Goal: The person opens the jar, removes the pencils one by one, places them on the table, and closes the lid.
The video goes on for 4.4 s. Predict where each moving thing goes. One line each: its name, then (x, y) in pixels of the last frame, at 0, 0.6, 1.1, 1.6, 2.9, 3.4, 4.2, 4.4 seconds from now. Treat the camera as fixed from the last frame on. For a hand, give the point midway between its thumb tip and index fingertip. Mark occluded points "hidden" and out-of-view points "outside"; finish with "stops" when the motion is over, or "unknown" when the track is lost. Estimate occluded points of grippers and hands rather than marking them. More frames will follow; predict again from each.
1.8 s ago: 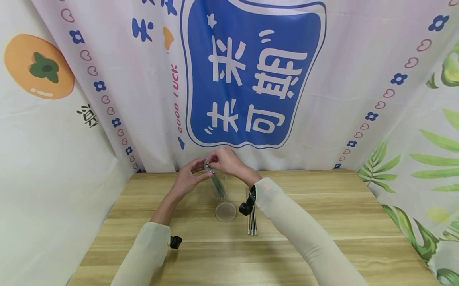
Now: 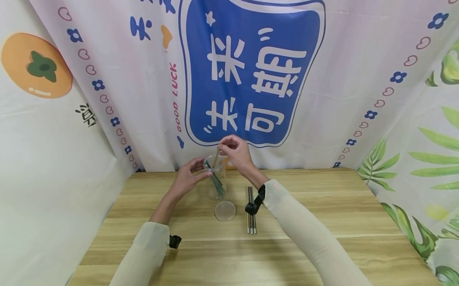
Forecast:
yellow pencil: (215, 163) (220, 158) (229, 149) (239, 144) (257, 178) (259, 195) (259, 205) (260, 205)
right hand: (214, 145) (221, 138) (234, 130) (249, 124) (256, 152) (255, 169) (254, 180) (255, 180)

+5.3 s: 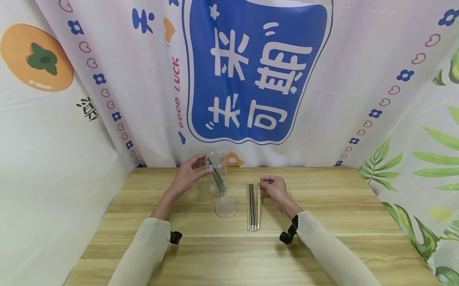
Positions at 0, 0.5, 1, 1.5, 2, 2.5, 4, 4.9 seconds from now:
right hand: (253, 182) (251, 184) (249, 187) (249, 187) (250, 187) (248, 182) (220, 156) (205, 158)

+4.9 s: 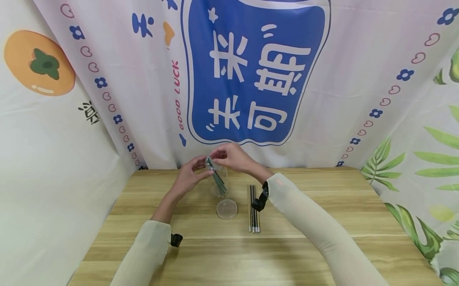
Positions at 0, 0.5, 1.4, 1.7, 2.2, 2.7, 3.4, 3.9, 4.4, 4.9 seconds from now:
green pencil: hidden hidden hidden hidden hidden (218, 178) (218, 173) (217, 166) (219, 157) (226, 150)
right hand: (206, 159) (205, 163) (205, 164) (205, 165) (204, 166) (204, 164) (207, 155) (212, 148) (219, 142) (231, 133)

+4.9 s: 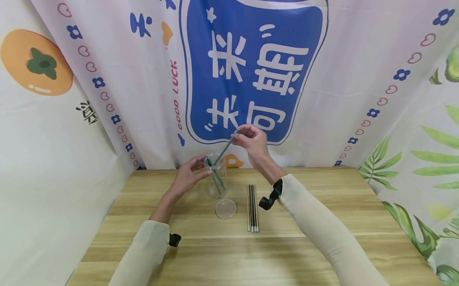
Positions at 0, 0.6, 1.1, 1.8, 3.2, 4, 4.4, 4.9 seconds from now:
green pencil: (224, 150) (238, 141) (249, 151) (260, 173) (262, 202) (261, 204) stops
right hand: (229, 132) (247, 122) (255, 130) (260, 151) (258, 178) (255, 182) (254, 183) (253, 185)

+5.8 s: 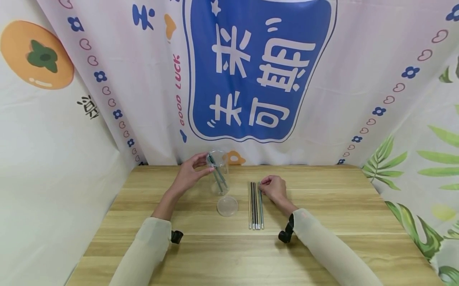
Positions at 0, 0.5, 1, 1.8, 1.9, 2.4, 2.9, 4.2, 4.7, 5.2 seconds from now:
green pencil: hidden hidden hidden hidden hidden hidden hidden (217, 176) (217, 172) (218, 165)
right hand: (254, 186) (253, 182) (240, 171) (219, 156) (217, 155) (210, 153) (207, 155) (205, 157) (205, 152) (209, 143)

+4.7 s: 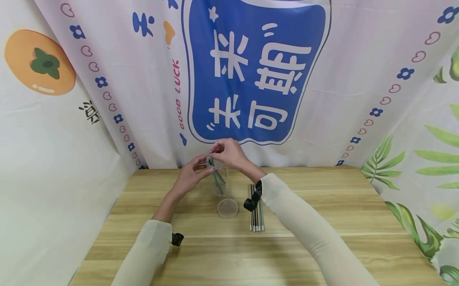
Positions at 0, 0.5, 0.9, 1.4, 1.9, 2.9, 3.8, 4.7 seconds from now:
green pencil: (217, 174) (217, 168) (220, 161) (223, 153) (230, 144) (254, 152) (265, 185) (269, 202)
right hand: (204, 154) (208, 146) (215, 141) (226, 133) (241, 125) (266, 130) (264, 159) (264, 177)

